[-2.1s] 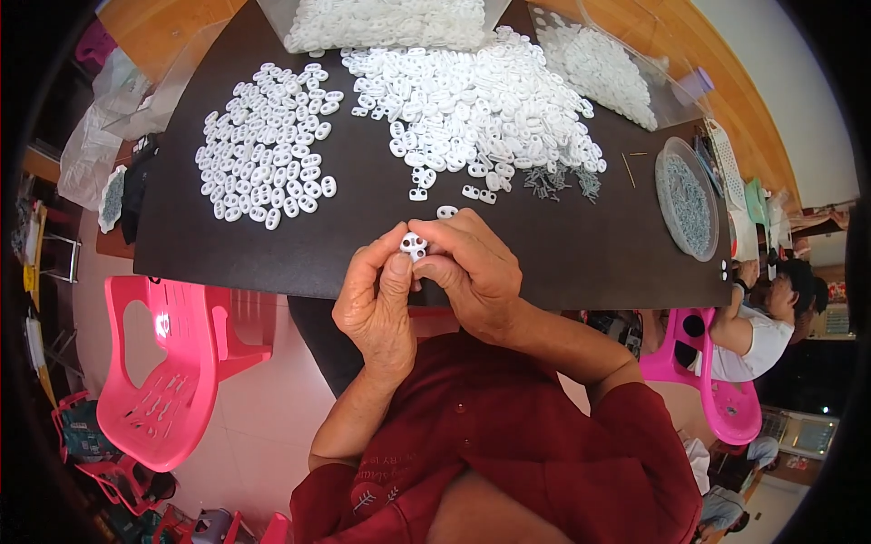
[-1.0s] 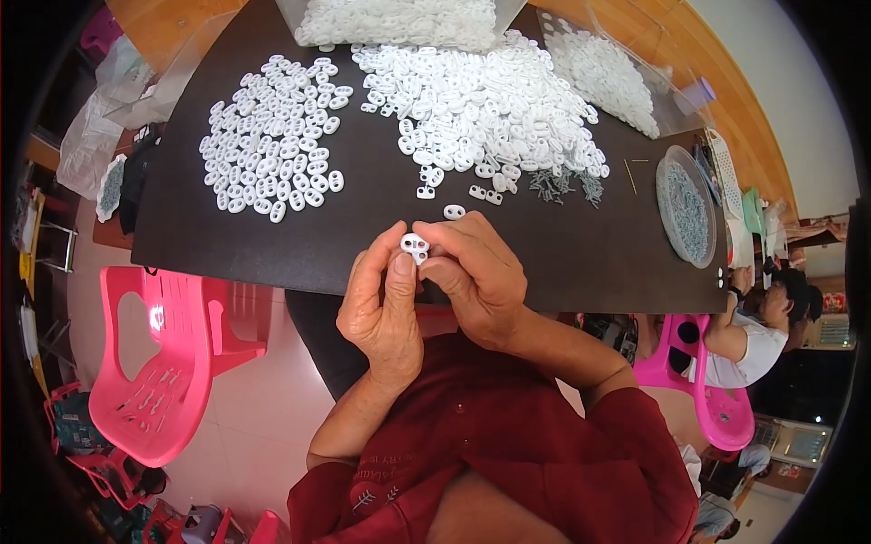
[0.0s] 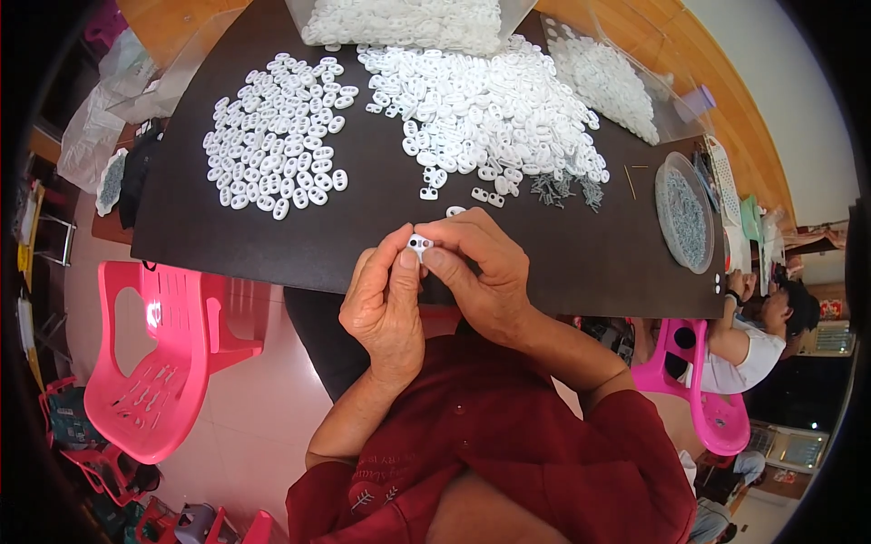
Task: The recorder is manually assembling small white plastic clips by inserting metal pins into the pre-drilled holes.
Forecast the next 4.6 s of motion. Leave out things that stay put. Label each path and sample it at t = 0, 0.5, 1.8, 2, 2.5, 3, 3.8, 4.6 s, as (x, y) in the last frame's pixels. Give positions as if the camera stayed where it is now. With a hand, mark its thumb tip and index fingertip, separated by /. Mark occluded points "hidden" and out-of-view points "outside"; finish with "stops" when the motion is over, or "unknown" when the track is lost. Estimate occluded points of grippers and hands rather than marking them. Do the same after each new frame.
white two-hole plastic clip: (419, 245) (421, 245) (416, 248) (416, 250) (414, 254) (406, 248) (668, 67) hidden
left hand: (408, 252)/(406, 228) (410, 253)/(407, 229) (401, 259)/(402, 235) (398, 259)/(400, 237) (398, 261)/(406, 244) (391, 254)/(393, 236) (428, 235)/(424, 215) (447, 220)/(449, 217)
right hand: (434, 248)/(428, 228) (428, 264)/(425, 227) (422, 261)/(424, 228) (421, 260)/(423, 231) (421, 259)/(424, 236) (425, 257)/(416, 234) (672, 75)/(672, 69) (541, 205)/(540, 196)

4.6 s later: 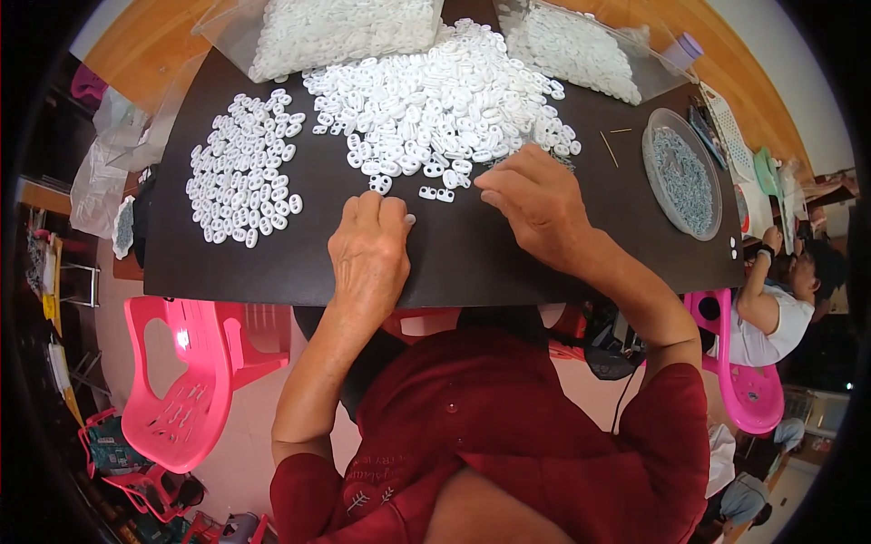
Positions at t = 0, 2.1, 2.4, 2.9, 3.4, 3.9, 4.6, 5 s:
white oval clip shell: (410, 219) (438, 231) (454, 200) (442, 218) (440, 224) (441, 224) (446, 227) (451, 228)
thin brass rod: (610, 150) (594, 150) (486, 219) (474, 231) (464, 232) (464, 235) (466, 237) (472, 236)
left hand: (403, 222)/(401, 220) (432, 223)/(441, 221) (445, 196)/(457, 194) (429, 209)/(443, 205) (428, 218)/(439, 209) (430, 219)/(438, 208) (436, 223)/(441, 211) (440, 226)/(448, 215)
right hand: (492, 193)/(487, 184) (601, 159)/(604, 158) (506, 231)/(503, 226) (488, 237)/(487, 235) (487, 239)/(489, 242) (489, 243)/(492, 253) (484, 243)/(484, 247) (484, 244)/(481, 248)

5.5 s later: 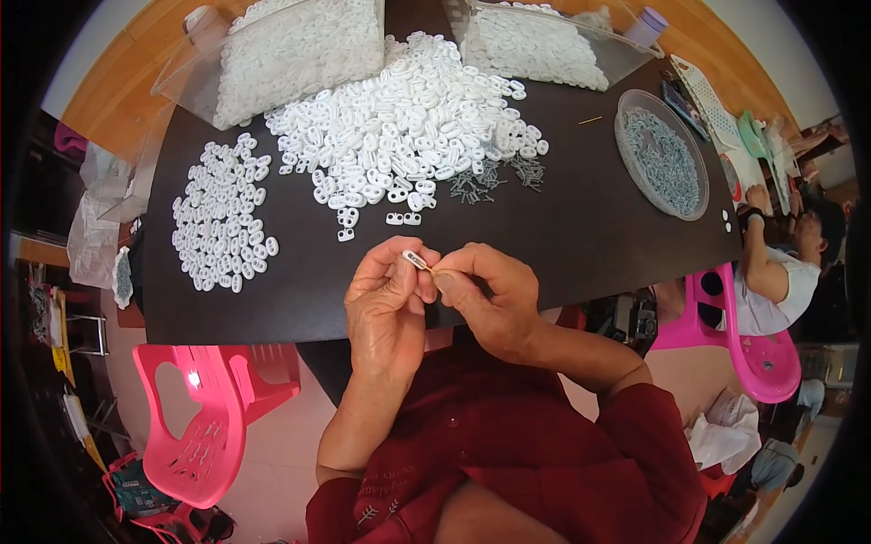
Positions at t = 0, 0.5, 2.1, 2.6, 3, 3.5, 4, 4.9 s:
white oval clip shell: (415, 260) (409, 257) (413, 238) (421, 242) (430, 234) (428, 238) (427, 225) (427, 225)
thin brass rod: (429, 269) (424, 268) (444, 225) (576, 137) stops
white two-hole clip insert: (346, 234) (346, 234) (346, 234) (346, 234) (346, 234) (346, 234) (346, 234) (393, 258)
small grey metal pin: hidden hidden hidden hidden hidden (449, 231) (460, 215) (413, 243)
left hand: (405, 257)/(412, 240) (399, 256)/(403, 241) (412, 237)/(414, 226) (420, 239)/(419, 232) (427, 234)/(426, 223) (432, 240)/(428, 226) (387, 250)/(389, 229) (391, 262)/(383, 256)
right hand: (442, 275)/(443, 275) (440, 277)/(435, 274) (461, 235)/(456, 240) (583, 147)/(584, 140) (510, 200)/(507, 188) (461, 232)/(461, 233) (469, 217)/(471, 214) (426, 249)/(425, 244)

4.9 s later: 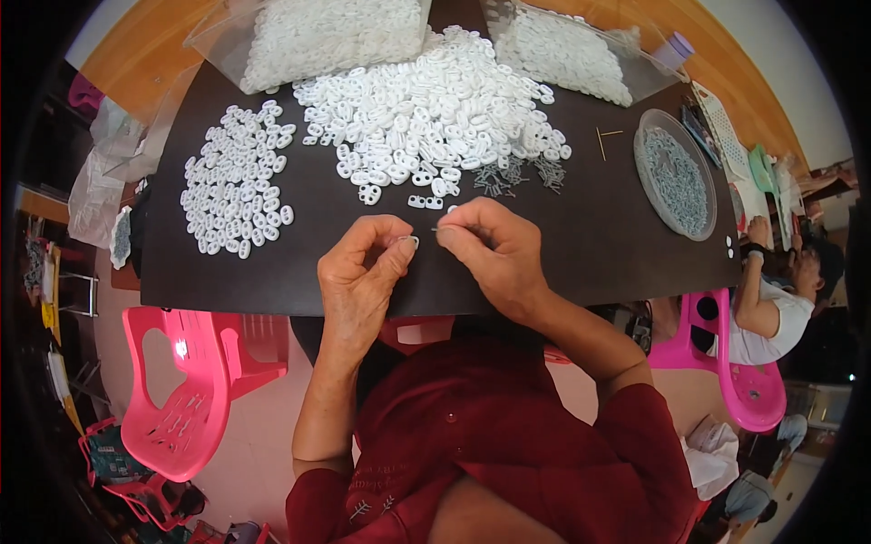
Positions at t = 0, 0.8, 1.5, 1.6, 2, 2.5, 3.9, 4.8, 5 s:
white two-hole clip insert: (412, 241) (407, 249) (401, 247) (401, 248) (399, 248) (396, 249) (389, 249) (371, 233) (374, 241)
small grey metal pin: (434, 228) (412, 246) (408, 246) (407, 247) (405, 248) hidden hidden hidden hidden
left hand: (410, 244)/(403, 237) (399, 242)/(398, 228) (396, 238)/(401, 243) (395, 239)/(400, 243) (390, 238)/(398, 243) (387, 238)/(394, 244) (388, 252)/(391, 253) (365, 234)/(369, 227) (365, 240)/(369, 233)
right hand: (446, 235)/(446, 231) (421, 245)/(420, 239) (418, 248)/(415, 245) stops

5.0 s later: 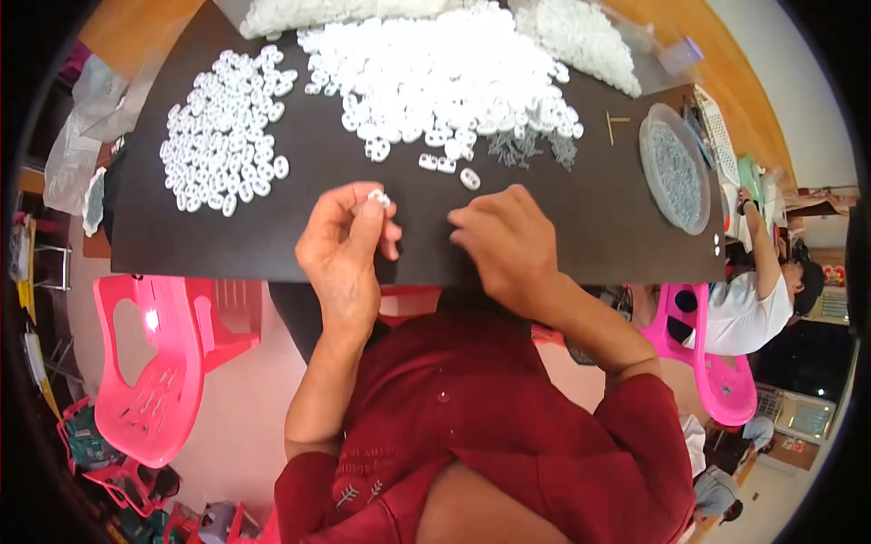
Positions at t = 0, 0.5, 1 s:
right hand: (459, 242)/(456, 224) (525, 165)/(526, 156) (507, 166)/(510, 161)

